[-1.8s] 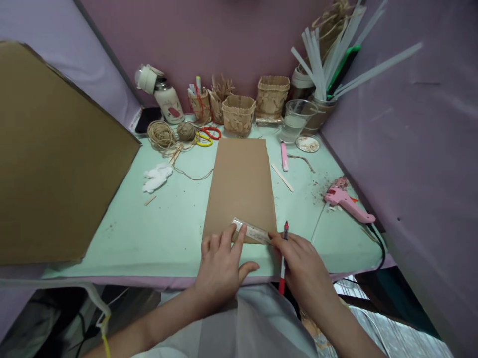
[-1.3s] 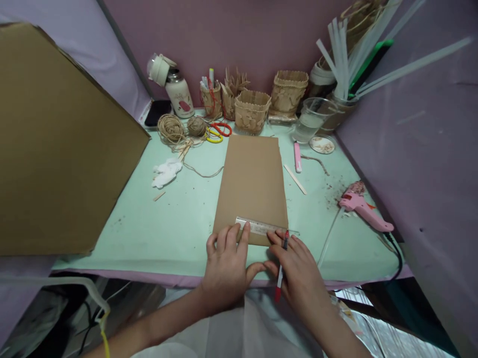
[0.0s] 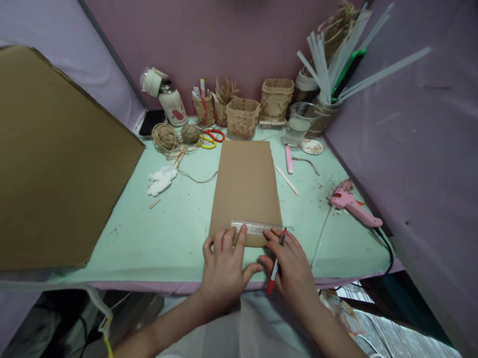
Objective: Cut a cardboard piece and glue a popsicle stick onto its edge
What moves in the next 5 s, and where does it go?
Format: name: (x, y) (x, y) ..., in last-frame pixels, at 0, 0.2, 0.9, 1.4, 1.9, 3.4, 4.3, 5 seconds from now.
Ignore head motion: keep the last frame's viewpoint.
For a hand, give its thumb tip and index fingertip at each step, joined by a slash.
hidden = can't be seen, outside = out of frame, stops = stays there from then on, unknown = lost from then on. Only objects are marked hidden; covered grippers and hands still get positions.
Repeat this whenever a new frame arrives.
right hand: (263, 255)/(262, 248) (263, 253)/(262, 247) (267, 247)/(263, 239) (267, 244)/(265, 239) (267, 244)/(264, 236) (266, 245)/(264, 241) (267, 246)/(264, 241) (272, 244)/(268, 239)

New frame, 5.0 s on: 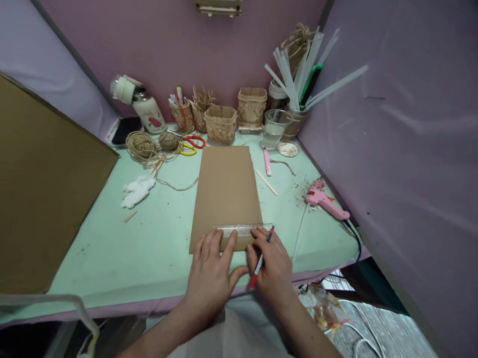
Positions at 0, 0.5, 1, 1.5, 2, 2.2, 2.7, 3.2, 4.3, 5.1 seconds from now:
red and silver pen: (261, 259) (261, 259) (261, 258) (261, 259) (261, 260) (261, 259) (261, 260) (261, 259) (262, 259) (239, 212)
left hand: (242, 261)/(235, 234) (244, 262)/(235, 234) (245, 262)/(235, 233) (246, 261)/(235, 233) (247, 264)/(239, 233) (247, 266)/(239, 234) (248, 266)/(239, 233) (246, 261)/(239, 232) (252, 267)/(241, 234) (257, 271)/(240, 236)
right hand: (253, 247)/(248, 243) (252, 247)/(249, 244) (252, 247)/(249, 244) (251, 247)/(248, 242) (251, 248)/(248, 240) (250, 249)/(247, 240) (251, 249)/(247, 240) (252, 247)/(248, 242) (251, 249)/(247, 241) (227, 212)/(231, 218)

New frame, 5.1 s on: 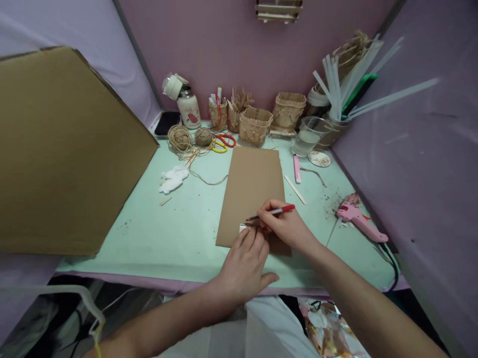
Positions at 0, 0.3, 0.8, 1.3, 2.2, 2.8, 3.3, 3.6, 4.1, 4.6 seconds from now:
red and silver pen: (271, 213) (265, 213) (264, 213) (279, 216) (324, 224) (310, 247) (310, 248) (308, 247) stops
right hand: (258, 211)/(261, 217) (252, 211)/(257, 218) (252, 213)/(257, 219) (265, 215)/(269, 222) (310, 219)/(313, 230) (299, 244)/(293, 233) (299, 245)/(295, 234) (299, 244)/(293, 233) (297, 244)/(294, 231) (298, 241)/(294, 228)

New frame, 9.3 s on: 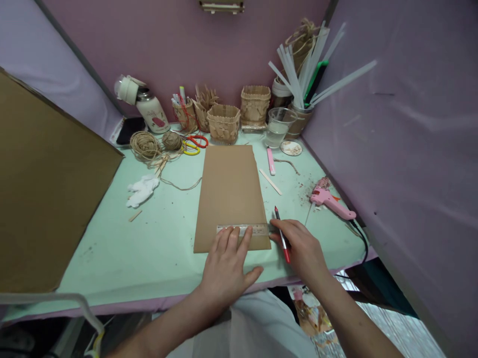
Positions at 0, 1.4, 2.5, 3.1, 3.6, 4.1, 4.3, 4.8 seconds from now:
red and silver pen: (282, 234) (251, 220) (240, 215) (269, 215) (289, 218) (303, 221) (288, 227) (289, 236)
right hand: (275, 233)/(269, 222) (241, 216)/(236, 220) (233, 214)/(234, 221) (260, 213)/(263, 222) (279, 214)/(283, 223) (290, 218)/(282, 212) (277, 234)/(270, 226) (276, 244)/(271, 236)

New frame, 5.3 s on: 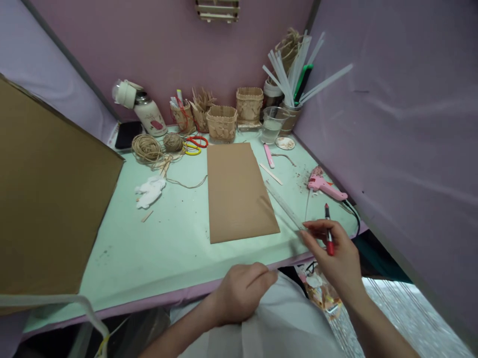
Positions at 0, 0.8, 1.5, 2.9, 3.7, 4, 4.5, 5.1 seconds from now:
clear plastic ruler: (285, 208) (253, 249) (264, 243) (263, 240) (261, 246) (263, 244) (264, 247) (267, 268)
red and silver pen: (329, 230) (297, 247) (306, 232) (301, 238) (302, 241) (302, 241) (305, 246) (313, 281)
left hand: (266, 279)/(275, 279) (221, 248)/(229, 239) (251, 267)/(262, 257) (251, 256)/(261, 242) (252, 262)/(262, 251) (251, 263)/(261, 251) (249, 262)/(261, 252) (226, 258)/(242, 255)
right hand: (302, 231)/(308, 226) (281, 258)/(279, 250) (294, 243)/(296, 244) (292, 242)/(287, 243) (292, 245)/(287, 247) (293, 245)/(288, 247) (296, 247)/(287, 247) (290, 283)/(292, 290)

